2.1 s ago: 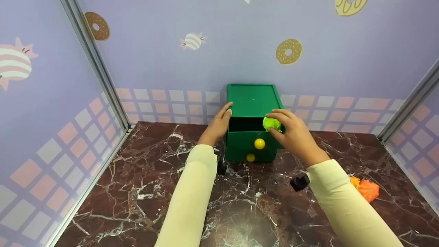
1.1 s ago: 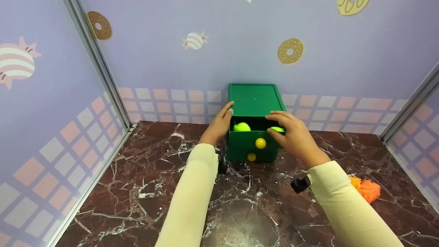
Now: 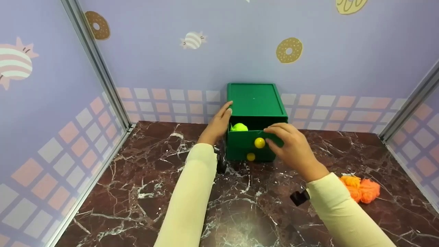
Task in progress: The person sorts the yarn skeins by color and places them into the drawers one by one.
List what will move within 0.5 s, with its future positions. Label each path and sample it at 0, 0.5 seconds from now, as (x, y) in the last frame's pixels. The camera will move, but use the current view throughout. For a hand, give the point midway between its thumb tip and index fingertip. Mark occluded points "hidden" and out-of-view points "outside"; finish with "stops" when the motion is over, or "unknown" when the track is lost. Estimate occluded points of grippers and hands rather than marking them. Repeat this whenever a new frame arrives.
right hand: (262, 133) (256, 142)

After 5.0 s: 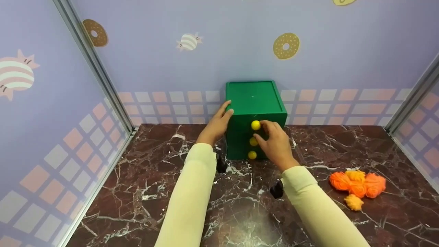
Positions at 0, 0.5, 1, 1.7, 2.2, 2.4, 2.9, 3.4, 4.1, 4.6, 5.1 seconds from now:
green middle drawer with yellow knob: (254, 141) (254, 141) (253, 140) (254, 141) (254, 142) (254, 142) (255, 144) (255, 146) (255, 150) stops
right hand: (255, 126) (253, 132) (249, 138) (250, 140) (250, 143) (250, 143) (250, 147) (251, 149) (252, 153) (252, 156) (253, 158)

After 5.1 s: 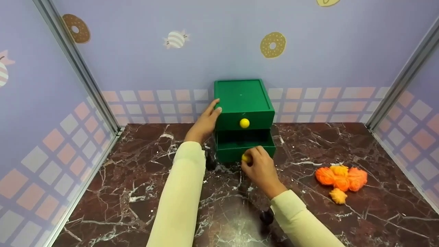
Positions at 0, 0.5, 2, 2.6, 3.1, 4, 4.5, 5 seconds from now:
right hand: (242, 156) (242, 156) (275, 160) (286, 161) (294, 163) (308, 166) (313, 170) (317, 171)

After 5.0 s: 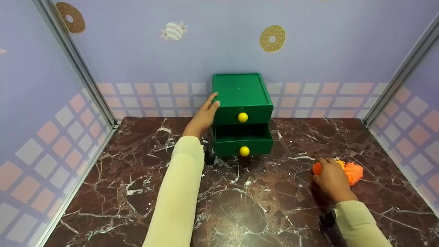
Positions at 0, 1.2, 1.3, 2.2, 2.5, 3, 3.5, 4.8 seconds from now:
bright orange yarn skein: (327, 173) (320, 166) (318, 165) (306, 150) (304, 147) (298, 142) (292, 138) (274, 128)
right hand: (314, 165) (310, 159) (308, 157) (298, 144) (296, 140) (291, 136) (285, 132) (266, 125)

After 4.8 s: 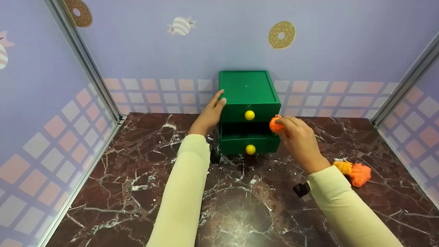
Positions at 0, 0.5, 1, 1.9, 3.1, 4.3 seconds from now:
bright orange yarn skein: (282, 127) (271, 126) (266, 127) (259, 135) stops
right hand: (274, 123) (266, 122) (260, 122) (258, 126) (281, 131) (299, 137)

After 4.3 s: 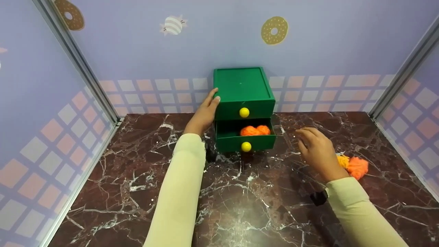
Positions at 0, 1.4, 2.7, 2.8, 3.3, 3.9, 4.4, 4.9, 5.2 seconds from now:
right hand: (294, 133) (310, 140) (325, 147) (327, 148) (334, 152) (342, 159) (350, 164) (357, 166) (360, 164)

